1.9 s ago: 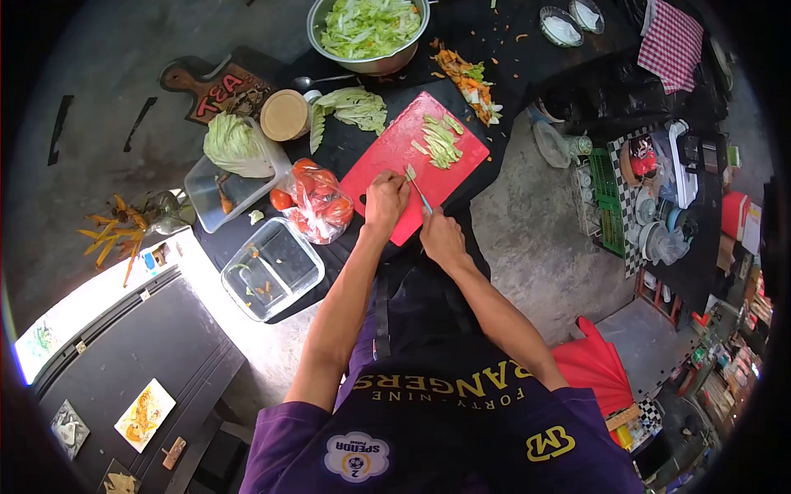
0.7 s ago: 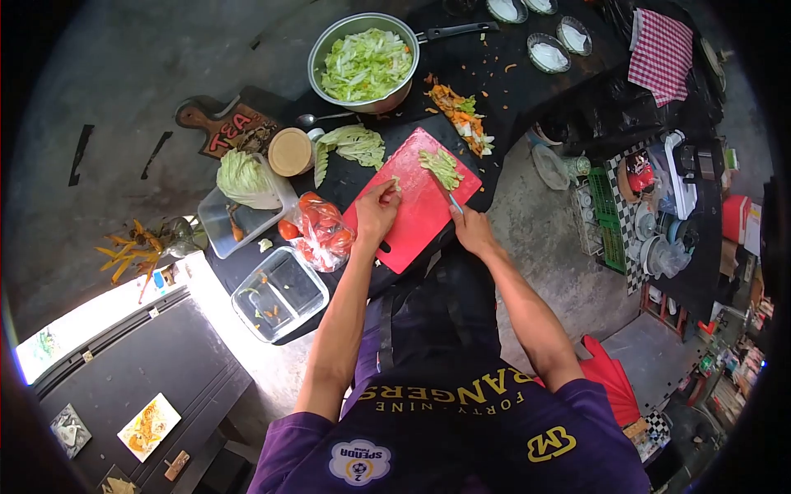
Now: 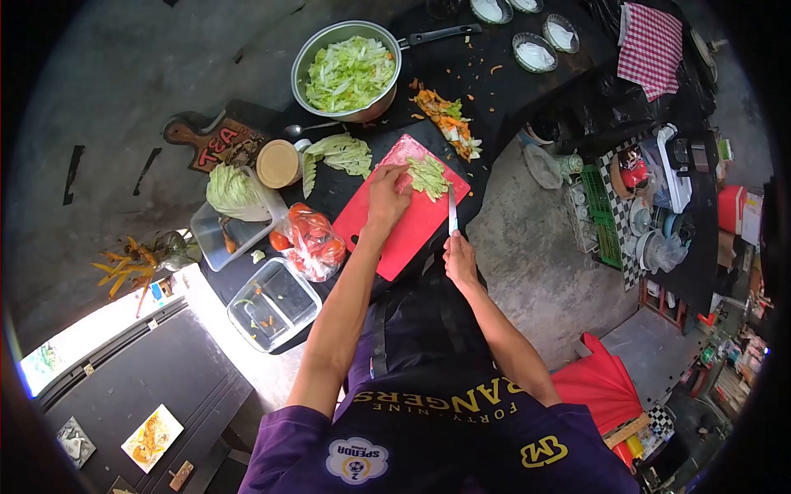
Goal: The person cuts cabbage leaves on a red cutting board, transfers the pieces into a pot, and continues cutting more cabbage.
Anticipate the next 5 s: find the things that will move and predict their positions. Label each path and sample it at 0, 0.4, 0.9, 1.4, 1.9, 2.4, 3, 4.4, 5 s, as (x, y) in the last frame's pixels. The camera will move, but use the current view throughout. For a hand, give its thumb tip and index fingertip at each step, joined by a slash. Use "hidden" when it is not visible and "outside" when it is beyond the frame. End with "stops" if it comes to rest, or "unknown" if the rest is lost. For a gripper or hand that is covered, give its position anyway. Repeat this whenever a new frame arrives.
blue-handled knife: (452, 215) (431, 231) (434, 239) (446, 221) (370, 160) (371, 163) (339, 159) (336, 138) (387, 178)
large cabbage leaf: (337, 154) (337, 154) (335, 154) (341, 172) (331, 180) (371, 207) (347, 195) (345, 215) (371, 232)
left hand: (406, 183)/(405, 164) (368, 170)/(359, 165) (343, 156)/(332, 162) (357, 160)/(356, 165) (351, 183)/(350, 191) (397, 217)/(394, 217) (355, 216)/(351, 202) (352, 231)/(344, 213) (369, 233)/(351, 214)
right hand: (456, 231)/(445, 250) (437, 244)/(439, 256) (439, 255)/(443, 262) (451, 239)/(450, 248) (380, 201)/(389, 193) (389, 209)/(397, 204) (354, 210)/(365, 201) (350, 193)/(357, 179) (398, 222)/(419, 213)

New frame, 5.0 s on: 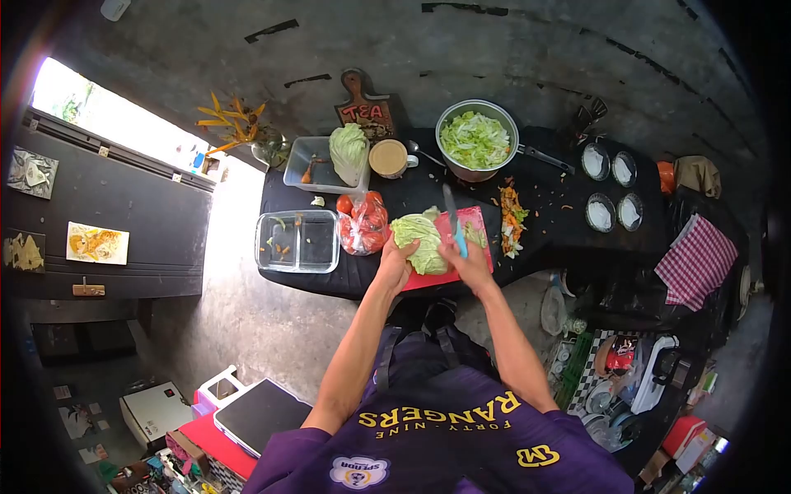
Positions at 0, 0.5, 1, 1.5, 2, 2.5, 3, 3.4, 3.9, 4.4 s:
blue-handled knife: (454, 219) (468, 238) (478, 240) (449, 280) (444, 276) (440, 276) (444, 274) (445, 274) (443, 281) (440, 282)
large cabbage leaf: (420, 241) (424, 249) (419, 231) (418, 220) (415, 219) stops
left hand: (418, 241)/(416, 222) (408, 240)/(408, 225) (409, 217)/(407, 201) (436, 262)/(442, 252) (437, 263)/(440, 257) (426, 257)/(432, 248) (439, 263)/(444, 256) (441, 262)/(445, 259) (435, 258)/(440, 254) (433, 255)/(437, 252)
right hand: (440, 249)/(455, 254) (457, 274)/(473, 273) (458, 265)/(471, 269) (446, 292)/(436, 302) (439, 288)/(430, 298) (434, 287)/(426, 296) (438, 287)/(431, 295) (438, 285)/(433, 294) (437, 294)/(435, 303) (435, 293)/(430, 305)

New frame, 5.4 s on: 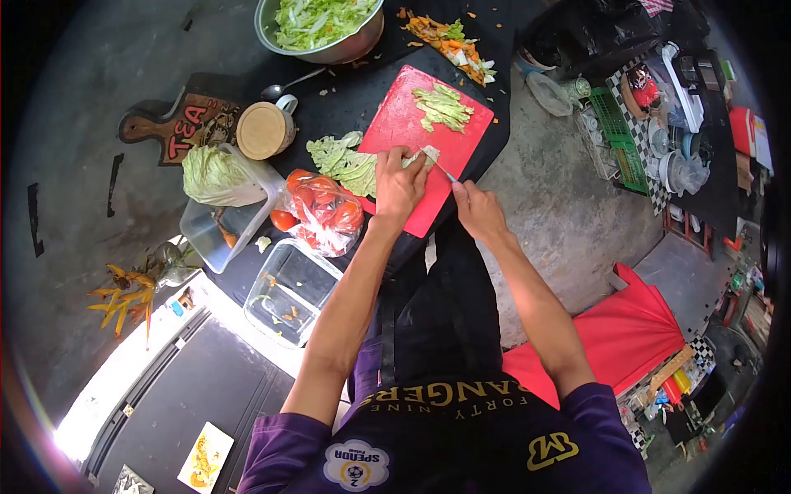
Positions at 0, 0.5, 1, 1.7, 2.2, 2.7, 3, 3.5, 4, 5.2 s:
blue-handled knife: (445, 172) (447, 169) (440, 173) (441, 201) (452, 184) (442, 189) (443, 185) (444, 174) (437, 181) (457, 167)
left hand: (426, 169)/(423, 155) (428, 177)/(413, 149) (418, 169)/(416, 156) (421, 165)/(416, 159) (415, 171)/(413, 161) (418, 170)/(414, 160) (417, 169)/(416, 161) (417, 174)/(422, 159) (417, 167)/(417, 156) (408, 167)/(403, 160)
right hand: (457, 183)/(465, 195) (459, 186)/(466, 196) (451, 192)/(456, 205) (442, 220)/(448, 234) (462, 202)/(471, 212) (447, 207)/(455, 217) (446, 202)/(456, 210) (450, 195)/(453, 205) (444, 197)/(450, 209) (471, 185)/(482, 195)

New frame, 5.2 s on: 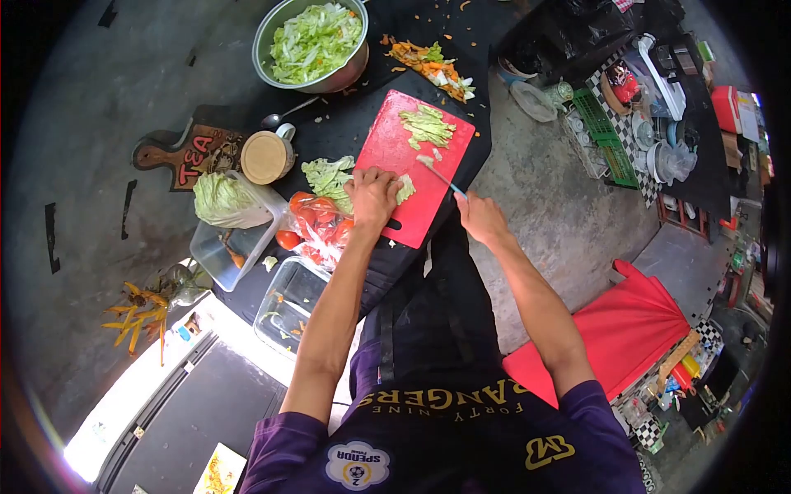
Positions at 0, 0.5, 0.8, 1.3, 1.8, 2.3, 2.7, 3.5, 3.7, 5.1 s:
blue-handled knife: (445, 180) (433, 195) (429, 193) (438, 213) (455, 178) (434, 184) (429, 186) (441, 189) (445, 165) (433, 211)
left hand: (399, 184)/(394, 178) (415, 176)/(411, 168) (416, 182)/(414, 173) (417, 181)/(416, 173) (399, 192)/(393, 176) (414, 186)/(410, 172) (415, 182)/(412, 172) (400, 183)/(396, 171) (403, 187)/(399, 171) (411, 187)/(405, 172)
right hand: (458, 196)/(470, 204) (439, 209)/(443, 219) (432, 210)/(439, 222) (441, 231)/(447, 242) (466, 194)/(475, 201) (439, 203)/(437, 219) (432, 206)/(437, 217) (447, 203)/(459, 211) (451, 180)/(460, 190) (434, 227)/(443, 238)

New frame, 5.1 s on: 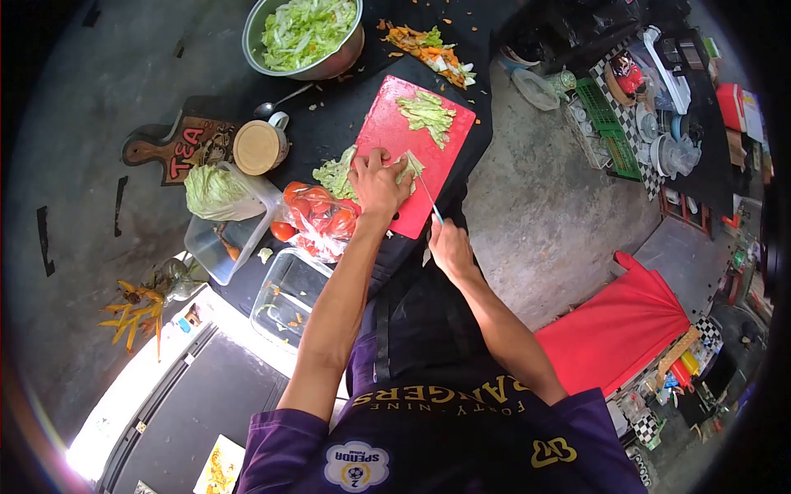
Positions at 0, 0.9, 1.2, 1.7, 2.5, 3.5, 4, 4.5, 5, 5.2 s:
blue-handled knife: (431, 200) (436, 184) (429, 178) (433, 195) (434, 167) (432, 198) (440, 168) (422, 172) stops
large cabbage leaf: (345, 175) (352, 177) (352, 177) (357, 180) (363, 184) (362, 185) (386, 182) (373, 189) stops
right hand: (433, 217)/(442, 229) (437, 196)/(444, 207) (430, 193)/(437, 203) (432, 208)/(440, 220) (439, 183)/(445, 199) (431, 213)/(438, 227) (448, 183)/(460, 190) (426, 191)/(434, 202) stops

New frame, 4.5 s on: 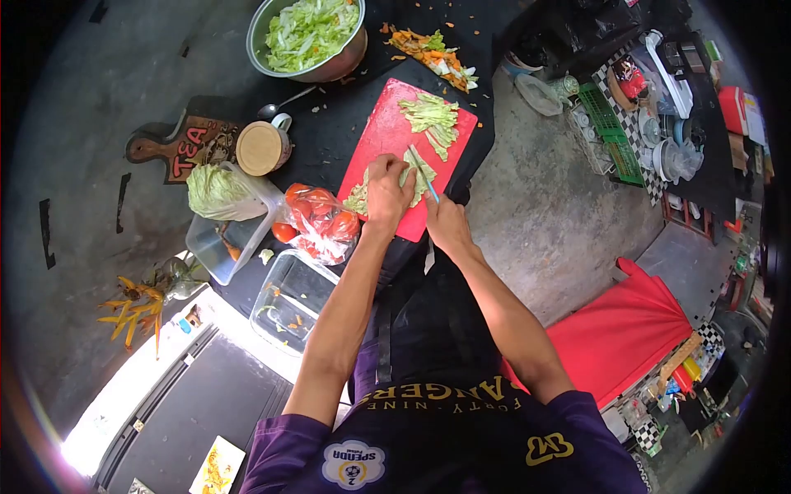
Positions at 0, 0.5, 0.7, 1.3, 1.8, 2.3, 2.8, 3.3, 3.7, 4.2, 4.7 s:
blue-handled knife: (424, 175) (428, 174) (426, 174) (439, 196) (439, 166) (425, 176) (439, 200) (448, 174) (426, 176) (421, 168) (440, 197)
large cabbage leaf: (374, 191) (374, 192) (373, 191) (382, 186) (383, 188) (386, 191) (387, 189) (398, 186) stops
right hand: (428, 194)/(435, 206) (432, 189)/(440, 199) (430, 190)/(439, 201) (442, 209)/(452, 218) (442, 181)/(451, 192) (429, 192)/(440, 203) (442, 218)/(450, 231) (452, 189)/(460, 199) (430, 192)/(438, 204) (427, 185)/(437, 198) (444, 213)/(454, 226)

